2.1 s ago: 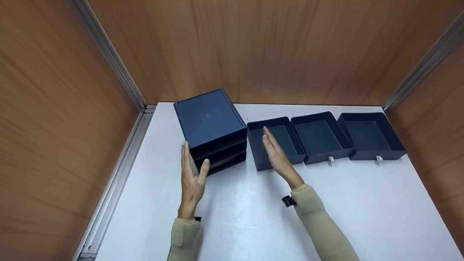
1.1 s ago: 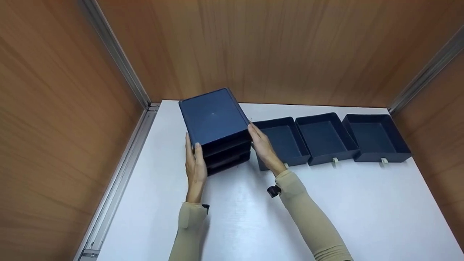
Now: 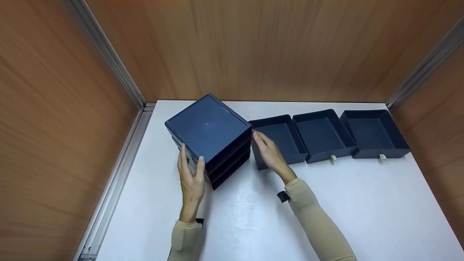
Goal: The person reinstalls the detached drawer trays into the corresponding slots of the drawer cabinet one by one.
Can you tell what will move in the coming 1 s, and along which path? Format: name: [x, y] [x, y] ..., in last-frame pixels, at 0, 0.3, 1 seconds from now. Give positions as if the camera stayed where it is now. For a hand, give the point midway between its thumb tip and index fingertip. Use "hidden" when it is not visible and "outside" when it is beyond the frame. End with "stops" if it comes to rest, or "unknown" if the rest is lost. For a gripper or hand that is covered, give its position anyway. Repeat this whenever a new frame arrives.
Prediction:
right hand: [250, 132] [264, 147] [275, 160]

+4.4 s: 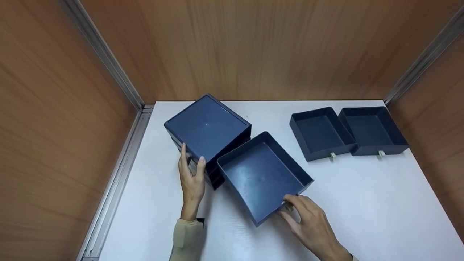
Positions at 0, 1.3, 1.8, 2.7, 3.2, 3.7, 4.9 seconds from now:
dark blue drawer tray: [264, 178] [252, 174] [248, 170] [241, 162] [236, 157] [234, 155] [231, 152]
right hand: [279, 208] [269, 201] [266, 194] [257, 184] [251, 177] [246, 173] [248, 174]

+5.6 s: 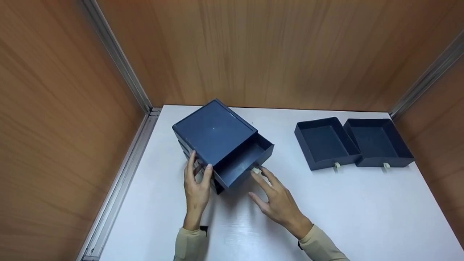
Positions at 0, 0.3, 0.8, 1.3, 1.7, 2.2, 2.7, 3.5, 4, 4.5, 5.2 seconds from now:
dark blue drawer tray: [236, 156] [233, 154] [228, 149] [223, 144] [220, 141] stops
right hand: [247, 183] [242, 180] [236, 176] [232, 174] [229, 174] [228, 174] [229, 174] [241, 172] [254, 169] [270, 164] [291, 161]

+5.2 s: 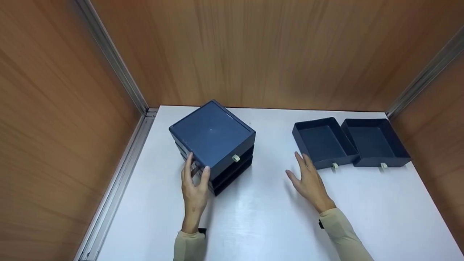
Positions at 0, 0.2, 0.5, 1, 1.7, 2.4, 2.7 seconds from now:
right hand: [289, 162] [293, 161] [297, 160] [307, 159] [323, 165] stops

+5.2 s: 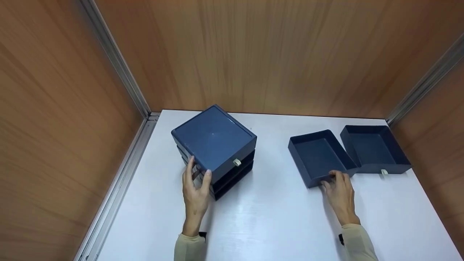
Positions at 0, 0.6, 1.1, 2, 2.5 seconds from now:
dark blue drawer tray: [322, 158] [317, 166] [311, 172] [298, 183] [284, 188]
right hand: [323, 179] [321, 187] [319, 196] [310, 211] [299, 217]

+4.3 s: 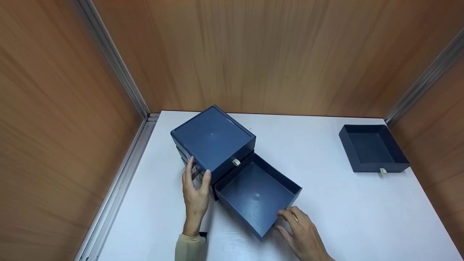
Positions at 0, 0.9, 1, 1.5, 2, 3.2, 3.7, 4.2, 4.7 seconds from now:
dark blue drawer tray: [257, 194] [253, 192] [252, 191] [248, 187] [244, 183] [243, 181] [240, 178] [235, 173] [231, 170]
right hand: [273, 223] [269, 221] [268, 220] [263, 214] [258, 209] [258, 216] [254, 212] [248, 206] [242, 198]

